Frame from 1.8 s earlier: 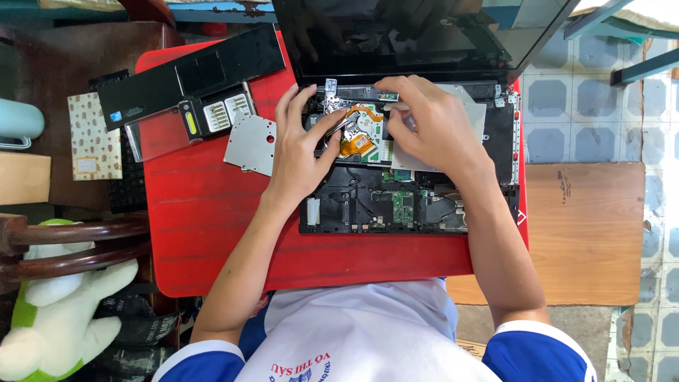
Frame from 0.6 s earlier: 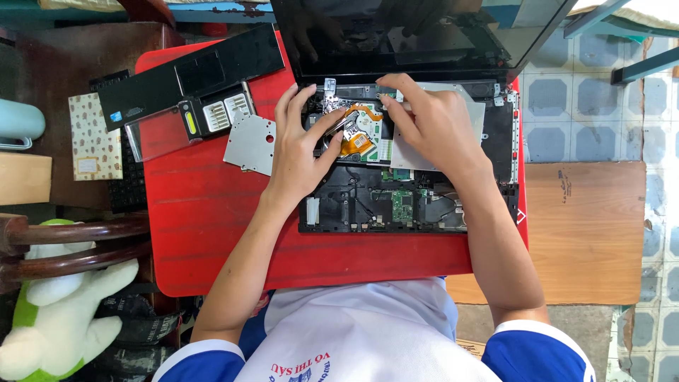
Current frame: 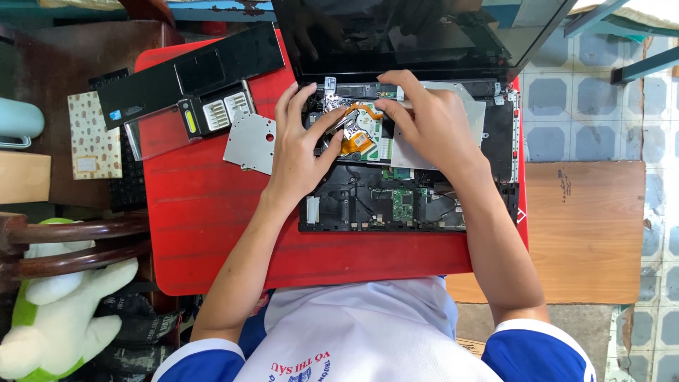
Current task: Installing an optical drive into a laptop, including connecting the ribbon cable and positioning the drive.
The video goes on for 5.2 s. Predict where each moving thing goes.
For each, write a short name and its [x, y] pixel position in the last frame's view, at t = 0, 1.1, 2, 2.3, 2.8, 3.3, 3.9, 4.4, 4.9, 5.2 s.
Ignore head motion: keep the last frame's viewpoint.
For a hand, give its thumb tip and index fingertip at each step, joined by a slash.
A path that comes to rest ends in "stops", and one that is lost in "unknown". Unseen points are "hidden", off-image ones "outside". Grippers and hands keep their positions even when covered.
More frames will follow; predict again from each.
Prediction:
right hand: [381, 104]/[383, 79] [390, 94]/[387, 86] [377, 102]/[384, 80] [383, 93]/[391, 79] [389, 91]/[395, 87] [388, 91]/[395, 89] [388, 90]/[395, 93] [389, 88]/[400, 92] [391, 103]/[382, 72] [388, 96]/[384, 87]

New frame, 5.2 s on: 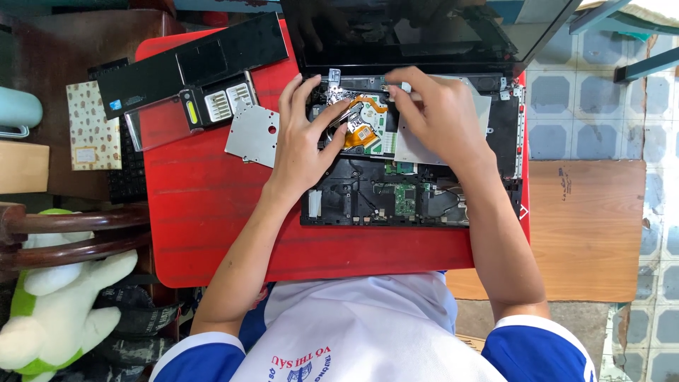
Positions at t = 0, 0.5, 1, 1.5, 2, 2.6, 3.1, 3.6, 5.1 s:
small perforated metal cover plate: [254, 136] [254, 136] [254, 136] [254, 136] [262, 138] [261, 128] [265, 127] [290, 111] [364, 107]
slim silver screwdriver: [413, 95] [411, 92] [411, 94] [411, 92] [413, 92] [413, 92] [417, 90] [417, 89] [424, 85]
left hand: [345, 123]/[344, 98] [345, 124]/[345, 99] [345, 123]/[344, 99] [265, 98]/[228, 72] [290, 123]/[234, 99] [285, 138]/[244, 96] [283, 150]/[244, 93] [304, 135]/[258, 66] [388, 114]/[350, 84]
right hand: [394, 89]/[390, 79] [391, 90]/[394, 71] [395, 91]/[389, 73] [393, 91]/[390, 72] [397, 89]/[394, 71] [399, 89]/[395, 72] [400, 85]/[401, 69] [399, 84]/[402, 71] [409, 72]/[407, 69]

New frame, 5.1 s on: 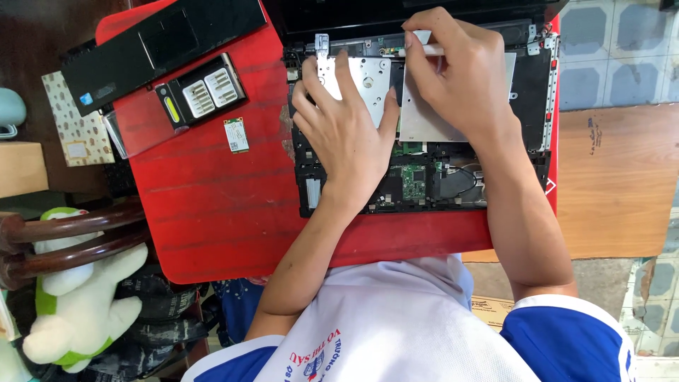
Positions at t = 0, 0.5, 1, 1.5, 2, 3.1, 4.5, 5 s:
slim silver screwdriver: [431, 50] [430, 49] [431, 50] [431, 50] [431, 51] [428, 54] [417, 70] [417, 72]
left hand: [389, 87]/[340, 56] [390, 86]/[333, 50] [390, 90]/[331, 52] [392, 90]/[329, 57] [390, 91]/[328, 56] [387, 93]/[341, 49] [335, 90]/[294, 71] [333, 90]/[297, 76]
right hand: [411, 34]/[408, 30] [410, 34]/[406, 31] [410, 35]/[406, 33] [410, 36]/[407, 31] [409, 35]/[406, 29] [406, 41]/[402, 30] [402, 61]/[389, 50] [401, 62]/[388, 50]

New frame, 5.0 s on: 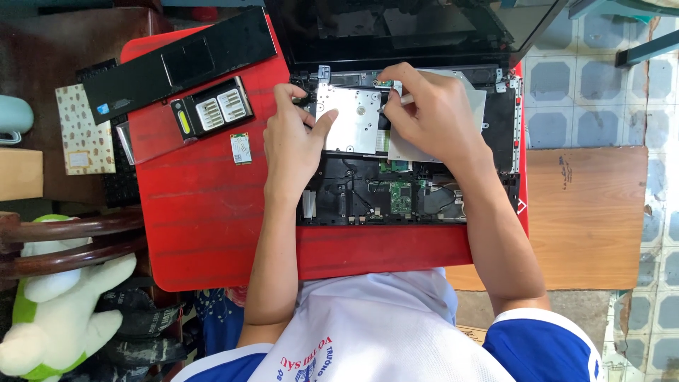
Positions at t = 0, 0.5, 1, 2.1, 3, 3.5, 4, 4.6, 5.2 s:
slim silver screwdriver: [406, 99] [412, 85] [492, 73] [473, 87] [489, 75] [486, 77] [489, 76] [491, 75] [474, 83]
left hand: [334, 112]/[303, 98] [334, 113]/[304, 99] [335, 114]/[304, 101] [335, 115]/[305, 104] [325, 108]/[322, 113] [356, 111]/[317, 119] [363, 121]/[318, 115] [366, 128]/[320, 112] [372, 126]/[319, 92]
right hand: [393, 90]/[383, 80] [388, 90]/[385, 63] [489, 79]/[476, 83] [447, 85]/[469, 96] [450, 62]/[467, 102] [447, 64]/[465, 103] [450, 64]/[465, 100] [452, 62]/[467, 99] [446, 77]/[461, 106]

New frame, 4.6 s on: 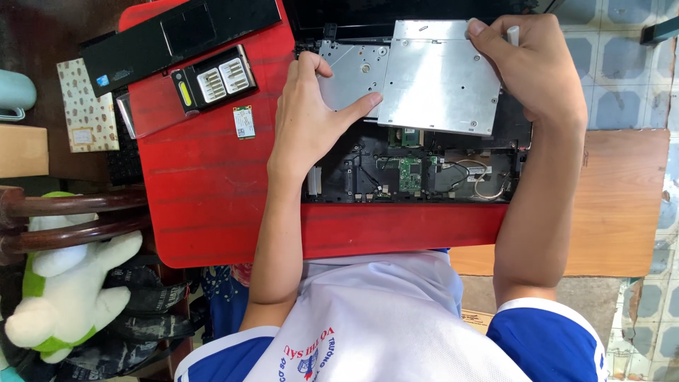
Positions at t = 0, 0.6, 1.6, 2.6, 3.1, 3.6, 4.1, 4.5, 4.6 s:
slim silver screwdriver: [512, 36] [492, 48] [495, 52] [493, 56] [491, 55] [499, 46] [495, 40] stops
left hand: [375, 96]/[326, 79] [381, 95]/[325, 56] [377, 94]/[329, 40] [377, 118]/[384, 59] [362, 119]/[372, 59] [355, 115]/[372, 57] stops
right hand: [470, 22]/[484, 64] [462, 41]/[478, 74] [469, 48]/[489, 61] [468, 54]/[490, 69] [469, 55]/[491, 75] [474, 42]/[492, 56] [475, 37]/[483, 51] [475, 32]/[479, 48] [475, 31]/[479, 49]

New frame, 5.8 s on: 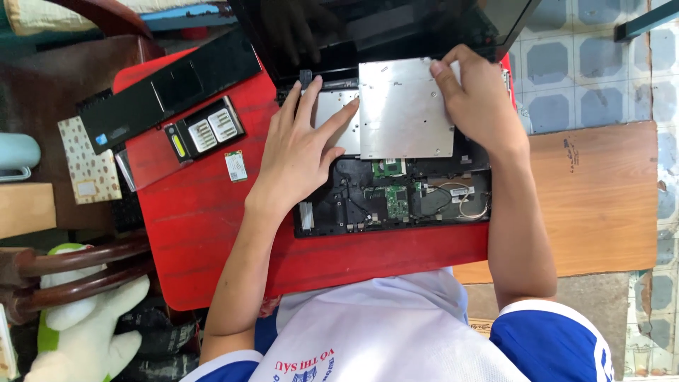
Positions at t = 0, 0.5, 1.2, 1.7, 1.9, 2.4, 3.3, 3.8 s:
silver slim optical drive: [387, 112] [385, 110] [380, 103] [379, 113] [379, 112] [378, 118] [367, 125] [395, 123]
small perforated metal cover plate: [334, 122] [332, 121] [322, 114] [320, 131] [320, 130] [321, 135] hidden hidden
slim silver screwdriver: [455, 70] [455, 71] [466, 67] [465, 71] [466, 71] [454, 79] [429, 94] [462, 86]
left hand: [340, 149]/[355, 100] [341, 149]/[336, 90] [288, 113]/[258, 70] [294, 125]/[310, 119] [297, 125]/[311, 116] [305, 127]/[299, 151] [323, 137]/[334, 129] [294, 127]/[327, 118]
right hand: [436, 65]/[442, 80] [430, 58]/[436, 79] [431, 64]/[431, 61] [432, 65]/[430, 65] [431, 65]/[429, 66] [420, 75]/[420, 73] [394, 93]/[397, 83] [440, 82]/[430, 77]

